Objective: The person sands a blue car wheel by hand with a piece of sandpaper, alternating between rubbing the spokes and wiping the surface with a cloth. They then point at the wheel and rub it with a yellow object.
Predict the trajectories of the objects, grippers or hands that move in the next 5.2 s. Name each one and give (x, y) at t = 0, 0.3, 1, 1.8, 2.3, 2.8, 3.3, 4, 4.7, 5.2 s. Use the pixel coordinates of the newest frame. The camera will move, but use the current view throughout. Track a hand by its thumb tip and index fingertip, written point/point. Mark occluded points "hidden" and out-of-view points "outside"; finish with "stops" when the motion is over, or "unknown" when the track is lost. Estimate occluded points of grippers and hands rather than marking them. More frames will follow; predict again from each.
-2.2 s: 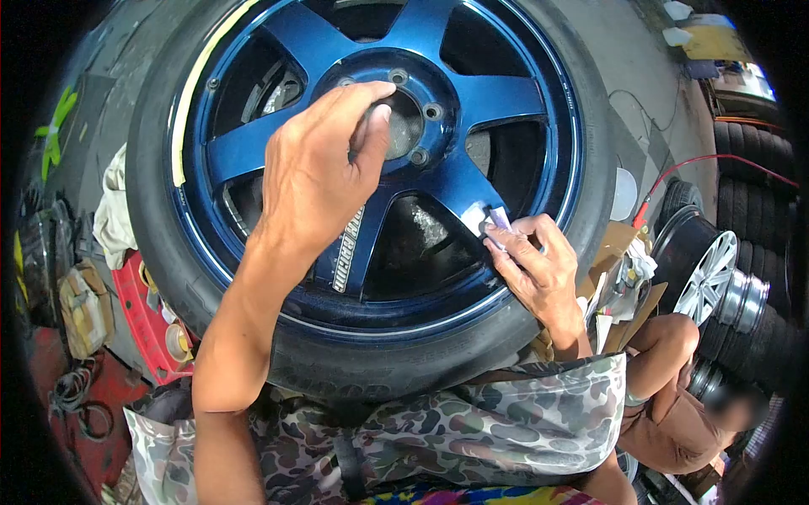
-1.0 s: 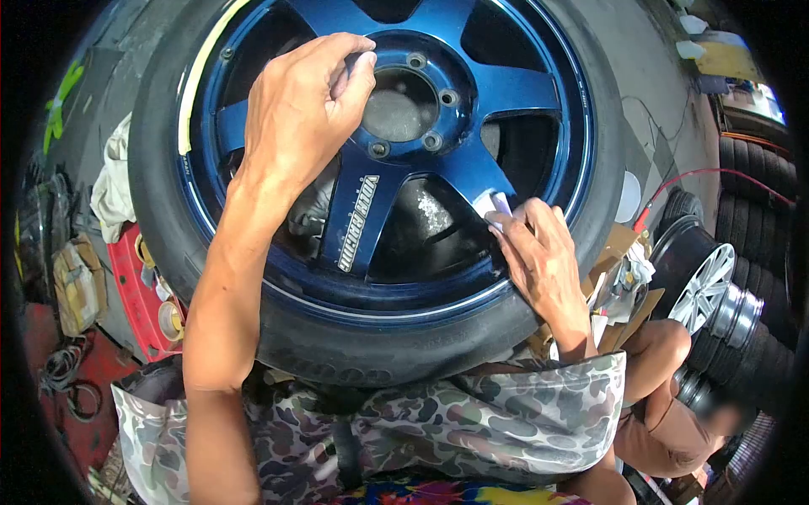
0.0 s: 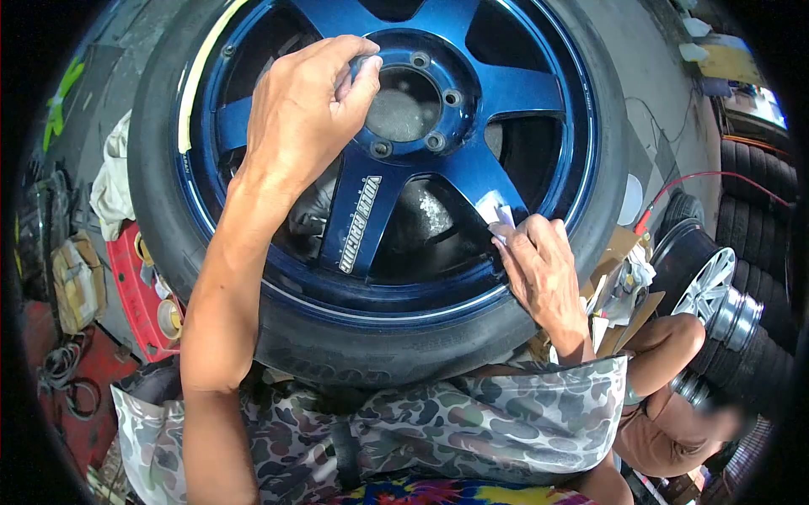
folded purple sandpaper: (503, 220) (507, 215) (508, 212) (513, 208) (521, 216) (546, 232) (556, 223) (524, 221) stops
left hand: (372, 60)/(374, 41) (375, 63)/(371, 48) (373, 65)/(367, 48) (375, 69)/(370, 52) (377, 65)/(374, 44) (379, 71)/(381, 51) (382, 72)/(385, 51) (387, 73)/(388, 54) stops
right hand: (501, 243)/(499, 222) (501, 242)/(498, 224) (506, 237)/(501, 220) (508, 231)/(506, 214) (515, 235)/(515, 221) (542, 223)/(547, 229) (539, 229)/(547, 215) (504, 214)/(515, 212) (501, 214)/(521, 222) (499, 219)/(521, 230)

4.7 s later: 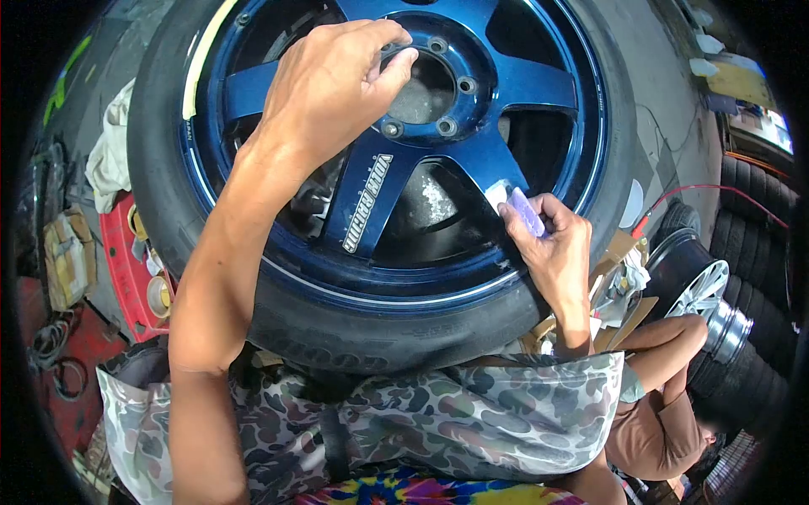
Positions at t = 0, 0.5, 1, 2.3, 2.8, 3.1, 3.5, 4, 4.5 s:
folded purple sandpaper: (526, 211) (523, 212) (525, 212) (530, 206) (528, 206) (525, 210) (531, 204) (526, 205) (564, 215)
left hand: (405, 51)/(405, 32) (408, 52)/(406, 32) (406, 53)/(396, 41) (403, 53)/(395, 40) (407, 59)/(396, 45) (405, 63)/(393, 49) (410, 60)/(395, 43) (413, 70)/(405, 42) (482, 244)/(495, 197)
right hand: (507, 203)/(526, 213) (504, 209)/(525, 221) (507, 209)/(525, 222) (508, 201)/(524, 216) (508, 201)/(520, 215) (504, 208)/(520, 222) (508, 198)/(524, 218) (510, 199)/(527, 218) (551, 201)/(554, 206)

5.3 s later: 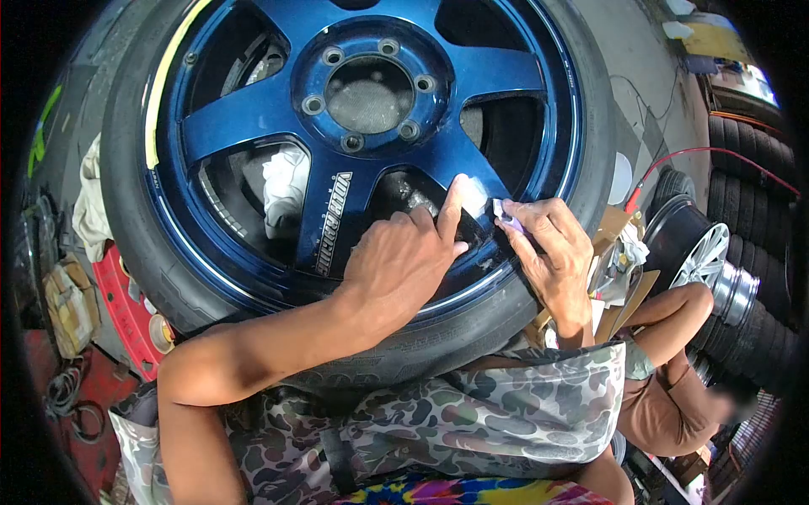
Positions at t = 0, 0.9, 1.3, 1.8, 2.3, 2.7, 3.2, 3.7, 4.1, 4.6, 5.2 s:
folded purple sandpaper: (507, 216) (483, 218) (475, 206) (485, 213) (476, 202) (464, 198) (495, 216) (478, 199) (476, 197) (530, 203) (507, 200)
left hand: (458, 249)/(457, 177) (390, 106)/(384, 93) (382, 86)/(380, 73) (377, 84)/(375, 68) (373, 76)/(370, 59) (358, 69)/(352, 53) (338, 57)/(332, 42) (331, 51)/(322, 40) (340, 54)/(336, 41) (339, 52)/(332, 41) (349, 59)/(342, 45)
right hand: (510, 229)/(510, 205) (493, 228)/(482, 201) (492, 222)/(484, 194) (495, 222)/(486, 197) (490, 210)/(479, 190) (490, 218)/(480, 198) (490, 211)/(483, 191) (489, 208)/(479, 190) (491, 209)/(482, 192) (508, 197)/(509, 196) (494, 194)/(509, 191)

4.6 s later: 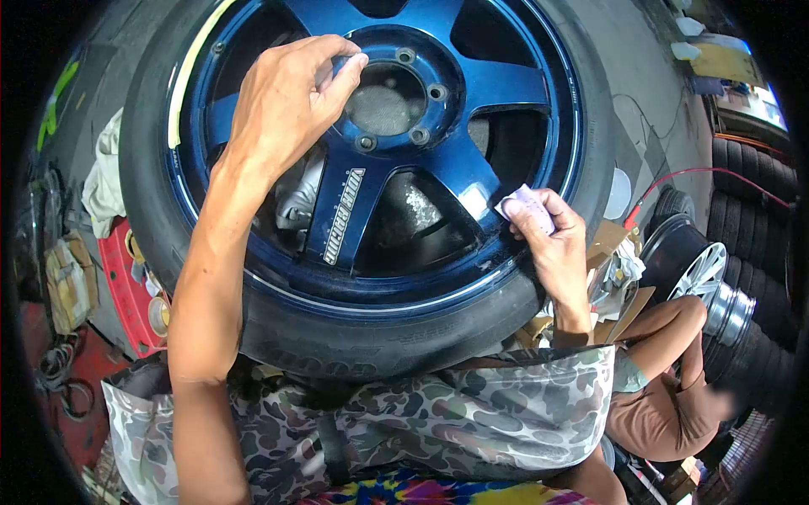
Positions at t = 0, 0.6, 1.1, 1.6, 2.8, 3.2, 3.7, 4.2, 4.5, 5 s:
folded purple sandpaper: (528, 210) (507, 206) (556, 196) (543, 200) (529, 218) (527, 213) (528, 208) (528, 209) (527, 206) (530, 213)
left hand: (361, 57)/(354, 46) (370, 64)/(363, 50) (416, 110)/(416, 91) (473, 275)/(487, 209) (477, 258)/(475, 212) (472, 252)/(474, 219) (468, 250)/(473, 224) (463, 245)/(470, 219) (476, 252)/(473, 217) (459, 245)/(465, 224)
right hand: (508, 203)/(509, 202) (494, 200)/(509, 198) (536, 179)/(544, 188) (532, 187)/(536, 190) (511, 209)/(527, 213) (511, 204)/(528, 211) (510, 202)/(527, 208) (507, 203)/(522, 209) (507, 201)/(526, 206) (511, 209)/(527, 215)

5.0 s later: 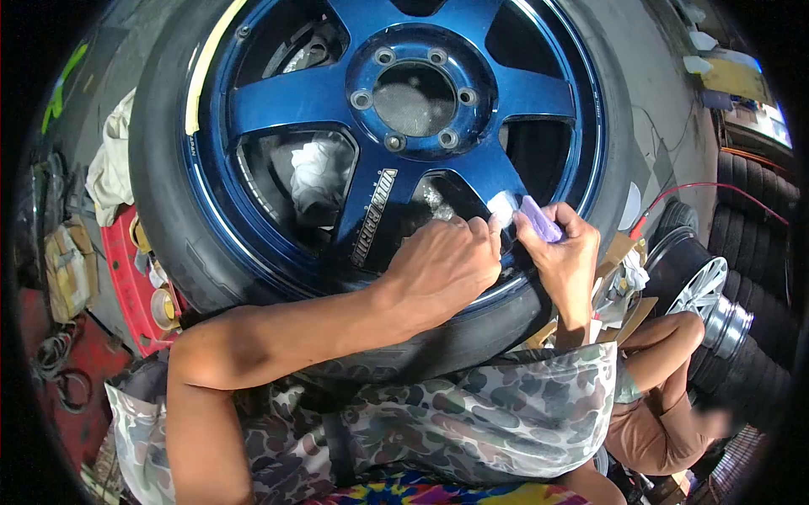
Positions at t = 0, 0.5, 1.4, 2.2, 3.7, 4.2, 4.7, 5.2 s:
folded purple sandpaper: (540, 220) (541, 221) (533, 210) (532, 209) (560, 228) (559, 245) (516, 230) (511, 230)
small yellow sandpaper piece: hidden hidden hidden hidden hidden hidden (367, 179) (400, 245)
left hand: (470, 247)/(477, 227) (472, 248)/(480, 223) (482, 257)/(483, 218) (481, 256)/(484, 217) (501, 264)/(498, 233) (496, 185)/(495, 174) (443, 84)/(459, 96) (496, 190)/(495, 199)
right hand: (522, 214)/(536, 221) (521, 215)/(539, 222) (515, 206)/(535, 219) (513, 205)/(532, 212) (540, 219)/(550, 219) (534, 239)/(537, 232) (507, 239)/(516, 215) (514, 251)/(513, 213)

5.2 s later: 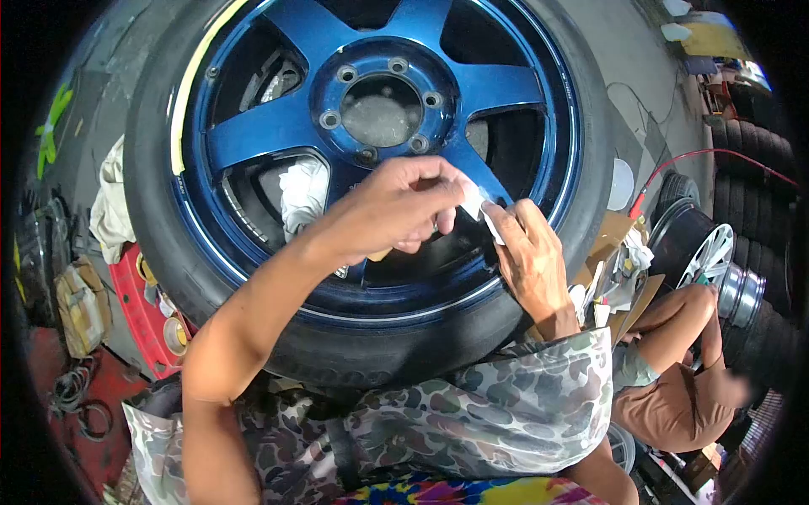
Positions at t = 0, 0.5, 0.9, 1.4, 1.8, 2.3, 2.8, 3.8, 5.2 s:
small yellow sandpaper piece: (378, 254) (361, 223) (340, 146) (353, 159) (353, 159) (355, 160) (357, 160) (360, 159) (366, 160)
left hand: (464, 187)/(467, 197) (433, 138)/(449, 142) (369, 69)/(372, 84) (392, 88)/(407, 90) (398, 91)/(410, 90) (400, 92)/(411, 91) unknown

